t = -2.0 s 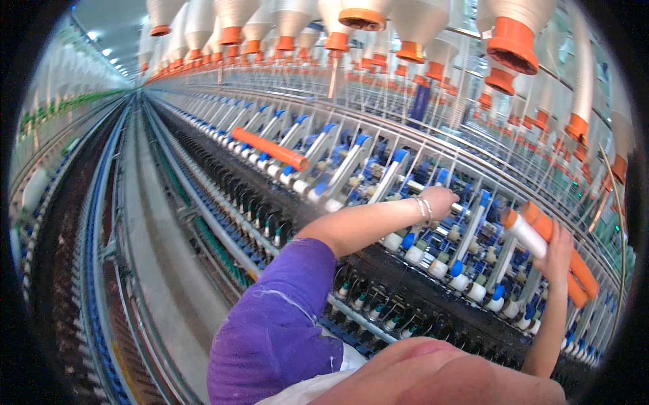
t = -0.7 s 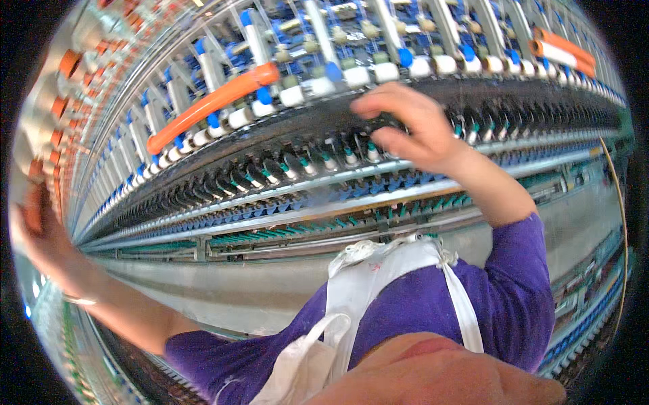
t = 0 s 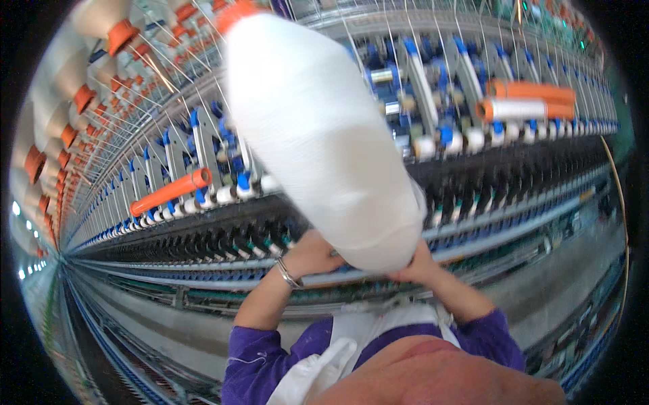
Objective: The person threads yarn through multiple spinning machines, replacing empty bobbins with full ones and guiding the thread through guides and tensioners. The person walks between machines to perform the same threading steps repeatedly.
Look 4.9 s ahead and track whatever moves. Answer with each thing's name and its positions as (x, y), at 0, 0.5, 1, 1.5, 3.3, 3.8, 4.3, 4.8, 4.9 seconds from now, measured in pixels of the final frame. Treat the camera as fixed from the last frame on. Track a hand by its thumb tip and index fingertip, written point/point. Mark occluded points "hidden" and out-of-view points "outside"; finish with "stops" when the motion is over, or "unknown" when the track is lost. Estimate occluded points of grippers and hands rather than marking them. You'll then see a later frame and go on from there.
large full white roving bobbin: (322, 142) outside outside hidden hidden hidden hidden hidden hidden
left hand: (348, 246)/(351, 225) (343, 138)/(335, 139) (352, 144)/(342, 145) outside (370, 61)/(373, 63) (383, 91)/(379, 99) (373, 91)/(371, 90) (340, 67)/(341, 70) (336, 53)/(344, 55)
right hand: (385, 272)/(386, 223) (399, 16)/(400, 15) outside outside unknown

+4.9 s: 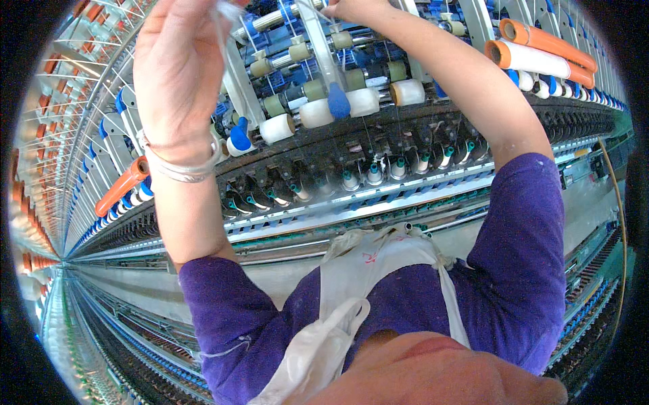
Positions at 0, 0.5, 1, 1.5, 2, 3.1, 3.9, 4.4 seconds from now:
left hand: outside (360, 225)/(367, 227) (354, 246)/(354, 244) (355, 240)/(354, 236) (366, 154)/(368, 164) (358, 163)/(359, 160) (363, 178)/(368, 176) (372, 163)/(374, 158)
right hand: (326, 10)/(337, 7) (350, 29)/(354, 25) (361, 58)/(353, 60) (369, 151)/(362, 146) (467, 265)/(467, 259) (395, 179)/(392, 172) (394, 169)/(398, 167) (390, 203)/(396, 201)

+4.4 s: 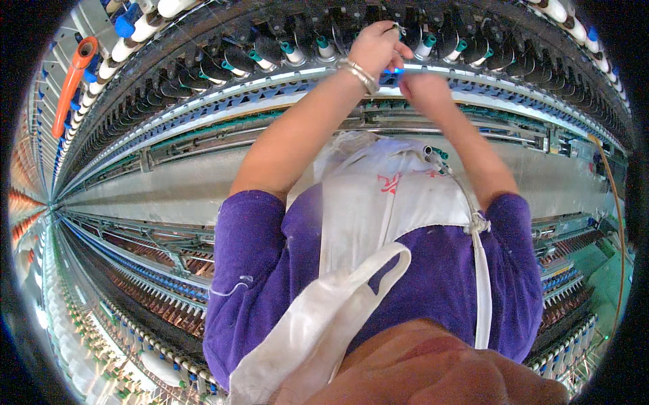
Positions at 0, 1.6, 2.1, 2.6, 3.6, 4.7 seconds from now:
left hand: (391, 31)/(393, 28) (398, 24)/(398, 32) (388, 25)/(381, 24) (402, 79)/(405, 72) (400, 81)/(405, 77) (396, 62)/(392, 65)

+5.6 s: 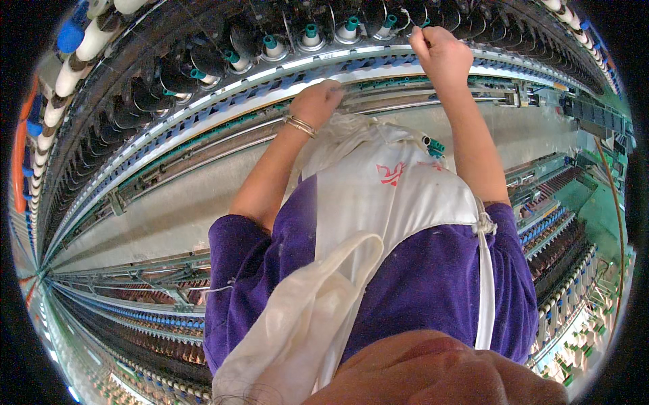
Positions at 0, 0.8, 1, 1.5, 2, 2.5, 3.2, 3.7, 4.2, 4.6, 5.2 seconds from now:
white yarn cop on green tube: hidden hidden hidden hidden hidden (390, 36) (390, 24) (398, 107) (392, 104) (397, 105) (408, 102)
left hand: (338, 96)/(334, 87) (366, 80)/(365, 63) (395, 49)/(389, 28) outside (395, 119)/(395, 104) (335, 80)/(334, 78) (413, 15)/(405, 10) (424, 0)/(444, 9) (388, 29)/(401, 31) (419, 40)/(421, 38) (438, 37)/(442, 42)
right hand: (414, 29)/(424, 39) (461, 163)/(469, 170) (454, 188)/(460, 189) (467, 164)/(463, 158) (471, 149)/(469, 143) (375, 75)/(371, 73) (405, 92)/(399, 91) (417, 55)/(417, 30) (415, 38)/(416, 37) (408, 38)/(414, 42) (443, 63)/(424, 66)

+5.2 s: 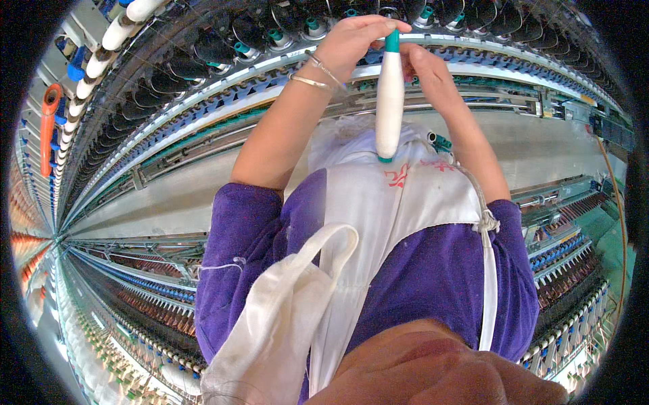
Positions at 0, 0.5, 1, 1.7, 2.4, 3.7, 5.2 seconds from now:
white yarn cop on green tube: (389, 98) (380, 96) (393, 59) (390, 40) (379, 60) (261, 95) (377, 18)
left hand: (391, 24)/(405, 29) (350, 25)/(372, 25) (403, 62)/(401, 41) (376, 60)/(374, 4) (404, 76)/(387, 47) (271, 90)/(266, 87) (369, 85)/(366, 70)
right hand: (408, 52)/(393, 59) (406, 70)/(398, 58) (408, 38)/(404, 34) (417, 24)/(411, 18) (420, 23)/(412, 25) (418, 29)/(421, 24) unknown

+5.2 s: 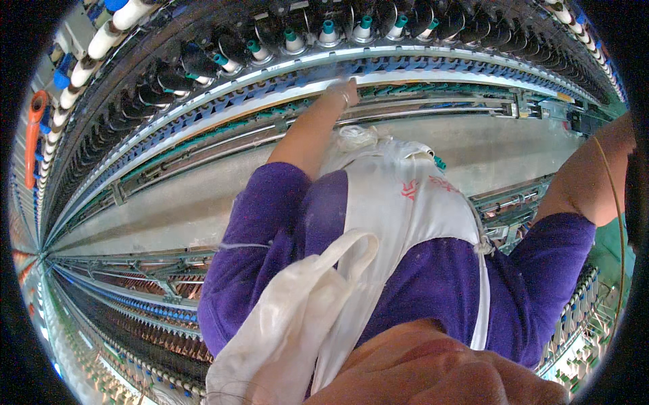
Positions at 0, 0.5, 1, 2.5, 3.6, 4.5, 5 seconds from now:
white yarn cop on green tube: (363, 28) hidden hidden (360, 121) (372, 117) (373, 50) (365, 48)
left hand: (353, 97)/(351, 82) (329, 9)/(339, 15) (361, 55)/(355, 48) (362, 22)/(381, 25) (379, 44)/(369, 50) (371, 77)/(353, 14) (364, 78)/(343, 10)

